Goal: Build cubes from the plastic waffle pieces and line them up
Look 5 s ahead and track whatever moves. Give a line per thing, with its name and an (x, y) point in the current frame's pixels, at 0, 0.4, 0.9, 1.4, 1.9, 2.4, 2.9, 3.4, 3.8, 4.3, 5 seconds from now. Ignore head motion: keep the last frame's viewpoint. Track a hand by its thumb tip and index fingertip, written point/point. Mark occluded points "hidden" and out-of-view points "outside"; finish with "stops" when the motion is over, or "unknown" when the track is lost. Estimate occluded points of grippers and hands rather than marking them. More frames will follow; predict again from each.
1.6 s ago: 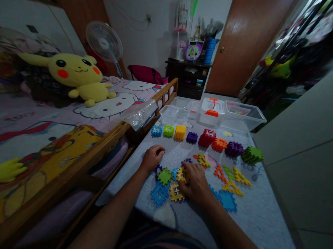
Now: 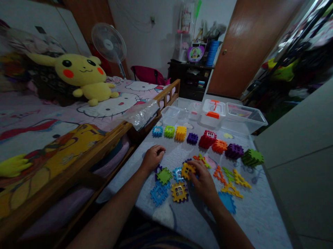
yellow window waffle piece: (179, 192) (179, 192) (179, 192) (179, 192) (178, 193) (180, 179) (193, 167) (191, 166) (192, 166) (192, 165) (188, 166)
left hand: (163, 152)/(165, 152) (163, 152)/(166, 152) (163, 152)/(166, 152) (163, 152)/(166, 152) (163, 152)/(166, 152) (163, 152)/(166, 152) (163, 152)/(165, 152) (163, 152)/(166, 152) (163, 152)/(166, 152) (163, 152)/(165, 152) (180, 172)/(186, 155)
right hand: (192, 172)/(186, 164) (193, 168)/(190, 161) (193, 172)/(192, 159) (192, 173)/(191, 159) (182, 202)/(178, 186) (185, 180)/(182, 182) (198, 165)/(198, 163) (191, 167)/(193, 158) (192, 171)/(192, 158) (193, 171)/(193, 157) (189, 172)/(191, 155)

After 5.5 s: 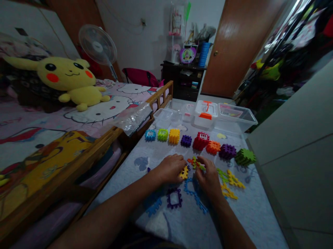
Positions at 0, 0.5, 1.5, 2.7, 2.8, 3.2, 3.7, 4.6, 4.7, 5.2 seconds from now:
yellow square waffle piece: (184, 174) (181, 165) (175, 134) (175, 132) (175, 132) (175, 132) (175, 132) hidden hidden hidden
yellow window waffle piece: (184, 172) (181, 163) (175, 132) stops
green square waffle piece: (157, 182) (157, 182) (157, 182) (157, 182) (157, 182) (160, 180) (161, 178) (166, 166) (166, 166) (168, 162)
left hand: (182, 179)/(185, 170) (181, 170)/(182, 160) (174, 138)/(177, 131) (169, 154)/(173, 144) (161, 165)/(165, 157) (154, 177)/(158, 171) (158, 173)/(159, 174) (153, 164)/(156, 160) (156, 168)/(158, 163) (166, 167)/(166, 166)
right hand: (198, 167)/(196, 158) (199, 168)/(197, 161) (213, 173)/(214, 164) (208, 173)/(206, 168) (207, 172)/(204, 164) (202, 171)/(200, 169) (207, 170)/(204, 168) (205, 172)/(202, 170) (206, 172)/(203, 170) (227, 167)/(225, 163)

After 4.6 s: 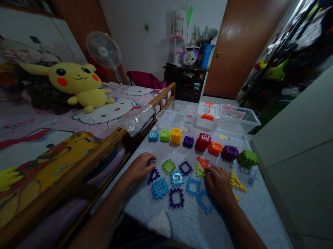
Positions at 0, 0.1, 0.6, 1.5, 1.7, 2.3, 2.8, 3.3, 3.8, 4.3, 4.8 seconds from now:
green square waffle piece: (169, 166) (169, 166) (171, 162) (190, 166) (190, 166) (221, 161) (251, 154) stops
light blue square waffle piece: (160, 188) (160, 188) (160, 188) (160, 188) (160, 188) (160, 188) (160, 188) (160, 188) (163, 187) (171, 174) (173, 159)
light blue open frame piece: (193, 187) (193, 187) (193, 187) (193, 187) (193, 187) (193, 187) (193, 187) (193, 187) (192, 185) (198, 178) (197, 178)
left hand: (156, 164)/(159, 160) (158, 168)/(161, 163) (168, 167)/(168, 166) (161, 161)/(164, 157) (159, 162)/(162, 160) (160, 161)/(161, 160) (160, 161)/(161, 160) (161, 173)/(163, 164) (157, 200)/(163, 176) (163, 183)/(169, 167) (168, 162)/(170, 164)
right hand: (207, 173)/(204, 171) (208, 173)/(205, 170) (229, 168)/(227, 164) (199, 178)/(195, 165) (195, 176)/(192, 165) (224, 167)/(220, 155) (254, 160)/(250, 151) (233, 169)/(229, 157) (196, 192)/(192, 183) (202, 178)/(198, 170) (200, 183)/(197, 170)

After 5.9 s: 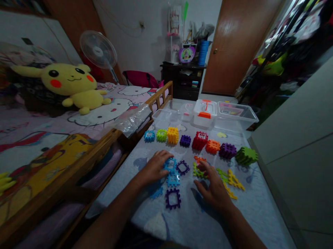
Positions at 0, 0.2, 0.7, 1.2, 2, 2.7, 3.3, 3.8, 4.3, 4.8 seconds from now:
light blue square waffle piece: (169, 165) (163, 160) (165, 161) (152, 143) (151, 133) stops
light blue window waffle piece: (173, 178) (173, 178) (173, 178) (173, 178) (173, 178) (174, 179) (167, 168) stops
light blue square waffle piece: (156, 190) (156, 190) (156, 190) (156, 190) (156, 190) (156, 190) (156, 190) (155, 186) (163, 180) (164, 182)
left hand: (167, 172)/(176, 158) (157, 165)/(168, 155) (161, 166)/(168, 159) (152, 149)/(155, 139) (148, 139)/(152, 130) (168, 187)/(174, 175) (163, 174)/(166, 158) (153, 193)/(157, 185) (162, 188)/(167, 173) (162, 193)/(167, 177)
right hand: (197, 180)/(200, 162) (199, 178)/(200, 160) (200, 178)/(200, 161) (202, 177)/(203, 161) (202, 177)/(202, 162) (205, 173)/(202, 165) (205, 174)/(201, 167) stops

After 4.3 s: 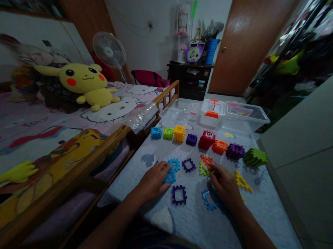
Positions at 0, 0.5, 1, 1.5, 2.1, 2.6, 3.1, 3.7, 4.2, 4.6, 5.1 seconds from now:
light blue window waffle piece: (174, 164) (174, 164) (175, 165) (176, 165) (177, 165) (155, 132) stops
light blue square waffle piece: (170, 176) (170, 178) (175, 164) (176, 164) (176, 163) (155, 130) stops
light blue open frame piece: (209, 200) (209, 200) (209, 200) (209, 200) (209, 200) (209, 200) (209, 200) (209, 200) (211, 199) (203, 193) (181, 171)
left hand: (169, 184)/(173, 170) (169, 188)/(173, 173) (174, 171)/(177, 162) (175, 171)/(176, 163) (176, 172)/(177, 164) (157, 135)/(157, 127) (156, 135)/(157, 128) (158, 168)/(160, 157) (172, 178)/(176, 168) (195, 201)/(201, 185) (173, 171)/(179, 171)
right hand: (211, 172)/(208, 167) (211, 172)/(207, 167) (212, 173)/(208, 167) (211, 172)/(207, 167) (212, 173)/(208, 167) (212, 173)/(208, 167) (212, 172)/(208, 168) (224, 170)/(218, 165) (216, 194)/(213, 193) (211, 191)/(208, 188) (226, 196)/(222, 194)

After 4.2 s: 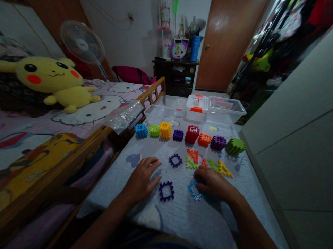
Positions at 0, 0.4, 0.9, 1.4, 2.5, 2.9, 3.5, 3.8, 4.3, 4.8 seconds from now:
light blue open frame piece: (196, 190) (188, 186) (167, 167) (164, 169) (164, 168) (164, 169) (181, 175) (184, 175) (186, 174) (153, 145)
light blue solid waffle piece: (211, 195) (211, 195) (211, 195) (206, 191) (185, 169) (184, 177) (185, 176) (186, 176) (187, 175) (154, 146)
left hand: (158, 176)/(162, 165) (182, 194)/(186, 178) (160, 168)/(166, 167) (163, 178)/(167, 164) (165, 176)/(167, 164) (165, 177)/(166, 164) (182, 183)/(184, 171) (185, 183)/(185, 171) (184, 182)/(185, 171) (154, 154)/(157, 141)
right hand: (201, 185)/(198, 184) (197, 182)/(193, 180) (210, 185)/(206, 183) (208, 186)/(203, 186) (191, 170)/(189, 173) (187, 185)/(185, 175) (198, 174)/(192, 158) (201, 169)/(194, 157) (200, 165)/(195, 157) (200, 164)/(197, 158)

